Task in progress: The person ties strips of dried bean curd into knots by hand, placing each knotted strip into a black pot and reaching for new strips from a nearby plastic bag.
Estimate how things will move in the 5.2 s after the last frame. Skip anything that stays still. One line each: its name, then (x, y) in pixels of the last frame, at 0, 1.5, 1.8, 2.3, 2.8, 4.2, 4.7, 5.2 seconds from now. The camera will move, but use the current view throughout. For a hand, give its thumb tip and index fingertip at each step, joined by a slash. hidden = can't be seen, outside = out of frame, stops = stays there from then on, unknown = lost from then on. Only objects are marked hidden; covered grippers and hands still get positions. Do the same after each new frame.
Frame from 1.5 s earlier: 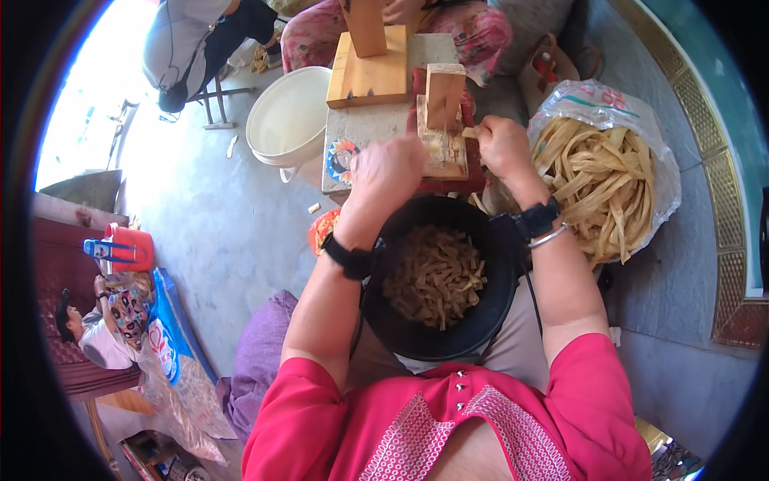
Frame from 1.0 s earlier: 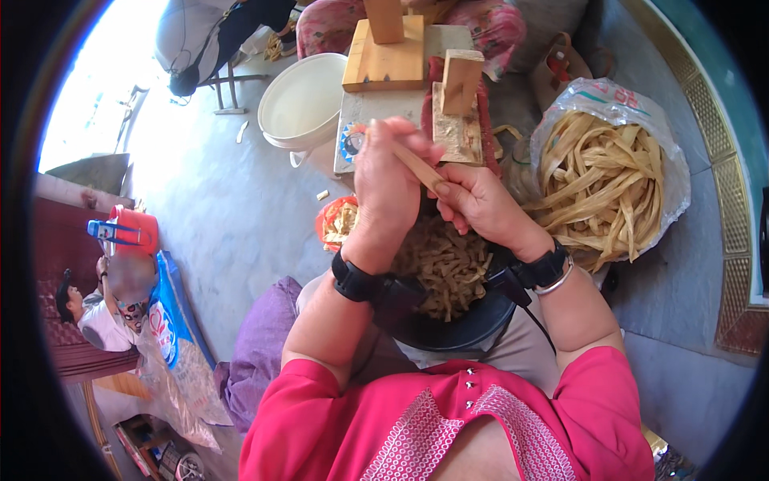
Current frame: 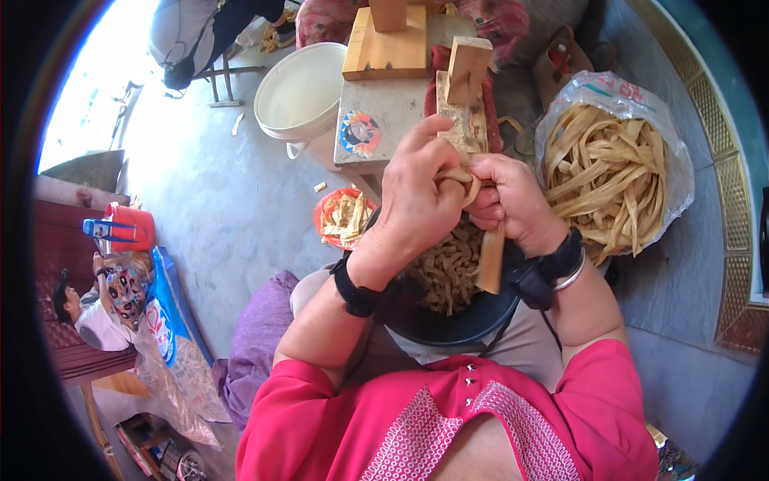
dried bean curd strip: (471, 186) (472, 191) (468, 186) (461, 199) (496, 150) (451, 217) (463, 198) (473, 166)
left hand: (450, 173)/(451, 163) (427, 186)/(400, 229) (410, 163)/(410, 214) (403, 179)/(383, 234) (432, 170)/(424, 204) (435, 135)/(459, 167) (472, 196)/(478, 165) (453, 185)/(457, 181)
right hand: (471, 160)/(475, 180) (502, 187)/(504, 191) (496, 183)/(498, 186) (497, 193)/(482, 173) (553, 142)/(506, 119) (456, 220)/(458, 249) (483, 181)/(462, 191) (478, 167)/(476, 192)

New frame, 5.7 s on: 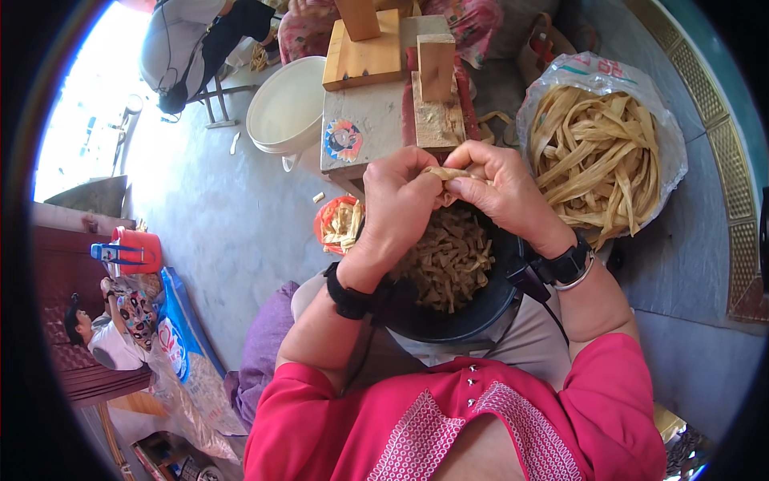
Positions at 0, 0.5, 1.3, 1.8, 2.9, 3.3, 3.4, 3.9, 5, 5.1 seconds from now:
dried bean curd strip: (447, 177) (452, 165) (460, 187) (455, 192) (434, 109) (466, 117) (471, 104) (446, 120) (440, 122) (427, 122)
left hand: (433, 175)/(437, 175) (438, 173)/(428, 166) (417, 188)/(396, 219) (453, 211)/(443, 195) (425, 118)/(415, 109) (416, 130)/(406, 124) (418, 141)/(406, 135) (442, 141)/(431, 121) (415, 134)/(406, 121) (411, 134)/(401, 124)
right hand: (448, 178)/(446, 179) (466, 154)/(451, 160) (492, 185)/(489, 185) (460, 197)/(465, 195) (450, 101)/(451, 106) (470, 119)/(476, 124) (471, 106)/(471, 115) (462, 109)/(453, 106) (465, 109)/(466, 108) (473, 107)/(473, 107)

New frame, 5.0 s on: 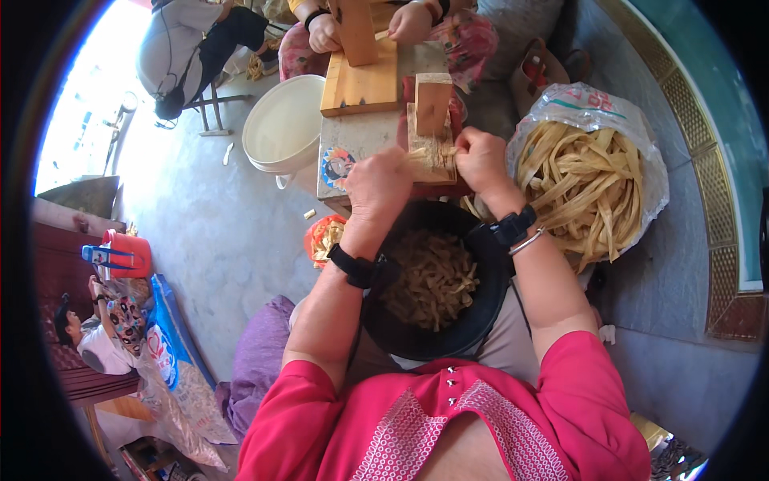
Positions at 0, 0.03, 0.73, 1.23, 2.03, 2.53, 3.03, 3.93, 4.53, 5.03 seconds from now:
dried bean curd strip: (433, 153) (421, 153) (400, 240) (407, 266) hidden hidden hidden hidden hidden hidden
dried bean curd strip: hidden hidden hidden hidden hidden hidden (617, 166) (422, 320) (419, 358) (538, 253)
left hand: (408, 165)/(400, 151) (405, 165)/(396, 153) (398, 236)/(414, 239) (409, 271)/(404, 272) (428, 342)/(423, 333) (425, 290)/(421, 279) (433, 307)/(430, 301) (175, 317)/(208, 346) (418, 310)/(413, 318) (523, 278)/(518, 261)
right hand: (458, 141)/(458, 140) (465, 139)/(465, 139) (471, 208)/(471, 205) (373, 222)/(374, 209) (434, 337)/(445, 355) (605, 166)/(608, 152) (633, 154)/(633, 150) (442, 297)/(440, 285) (393, 309)/(376, 301) (676, 173)/(628, 162)

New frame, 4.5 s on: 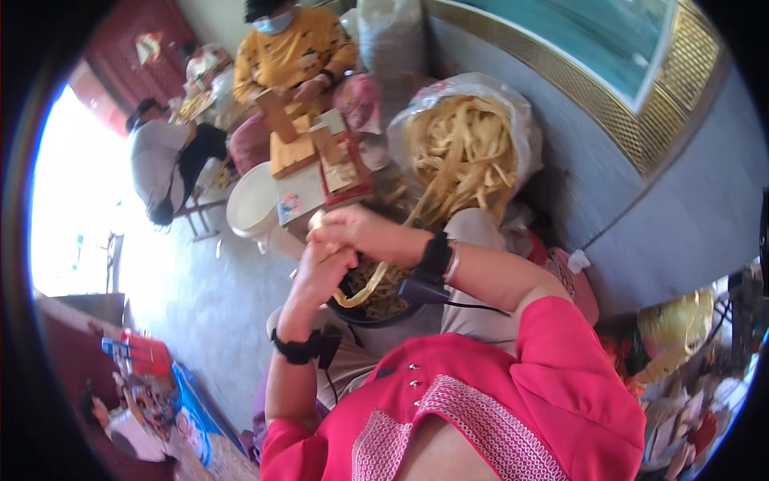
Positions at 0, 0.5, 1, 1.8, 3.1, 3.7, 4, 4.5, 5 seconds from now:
dried bean curd strip: (367, 286) (405, 172) (346, 158) (335, 193) (355, 189) (352, 186) (356, 189) (358, 180) (369, 192)
left hand: (355, 250)/(355, 258) (427, 209)/(425, 204) (325, 162)/(353, 151) (306, 175)/(313, 171) (341, 194)/(340, 191) (344, 183)/(347, 197) (353, 189)/(351, 202) (334, 190)/(332, 207) (359, 206)/(355, 212)
right hand: (326, 232)/(321, 241) (417, 72)/(388, 89) (352, 158)/(348, 173) (348, 187)/(348, 200) (355, 180)/(350, 184) (357, 182)/(355, 183) (362, 185)/(365, 191) (372, 171)/(381, 178) (371, 187)/(378, 188)

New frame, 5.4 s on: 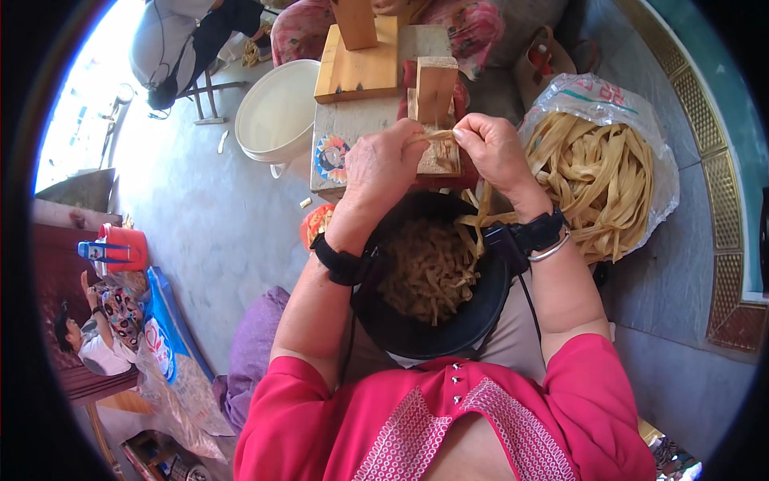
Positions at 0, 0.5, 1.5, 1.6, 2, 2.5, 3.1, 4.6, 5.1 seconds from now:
dried bean curd strip: (478, 198) (477, 203) (426, 217) (424, 201) (443, 221) (442, 205) (452, 196) (401, 194) (424, 196)
left hand: (425, 142)/(420, 134) (420, 141)/(412, 132) (431, 198)/(438, 165) (432, 195)/(436, 162) (419, 205)/(424, 200) (409, 192)/(411, 186) (405, 194)/(397, 223) (333, 137)/(370, 149) (438, 197)/(445, 165)
right hand: (456, 131)/(461, 138) (455, 129)/(465, 133) (422, 207)/(412, 187) (426, 193)/(418, 184) (439, 195)/(445, 211) (463, 204)/(446, 207) (478, 191)/(476, 198) (414, 194)/(409, 217) (425, 197)/(418, 187)

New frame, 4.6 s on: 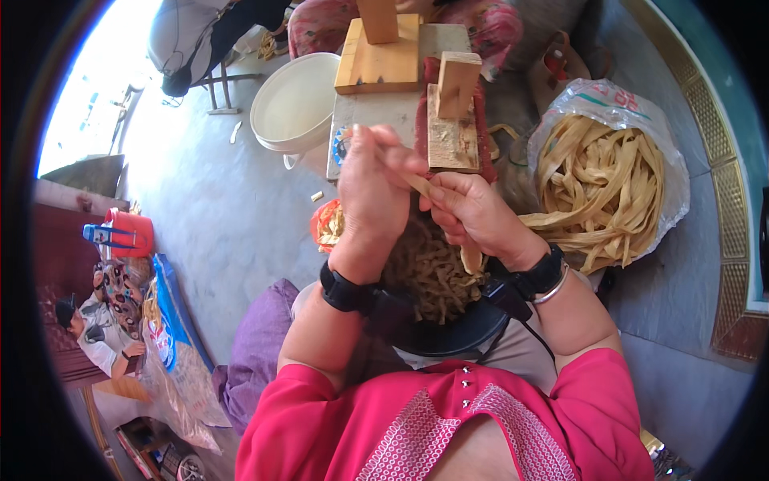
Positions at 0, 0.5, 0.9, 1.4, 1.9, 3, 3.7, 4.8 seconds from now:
dried bean curd strip: (421, 185) (444, 187) (460, 211) (451, 206) (469, 201) (478, 155) (468, 224) (451, 198)
left hand: (354, 125)/(391, 139) (460, 188)/(466, 157) (430, 198)/(447, 190) (430, 188)/(427, 190) (458, 201)/(443, 221) (446, 160)/(438, 155) (451, 165)/(462, 175) (435, 186)/(435, 186)
right hand: (433, 186)/(427, 209) (446, 188)/(438, 178) (461, 183)/(469, 209) (464, 200)/(453, 205) (475, 172)/(460, 185) (487, 146)/(491, 153) (444, 167)/(436, 189) (459, 180)/(459, 201)

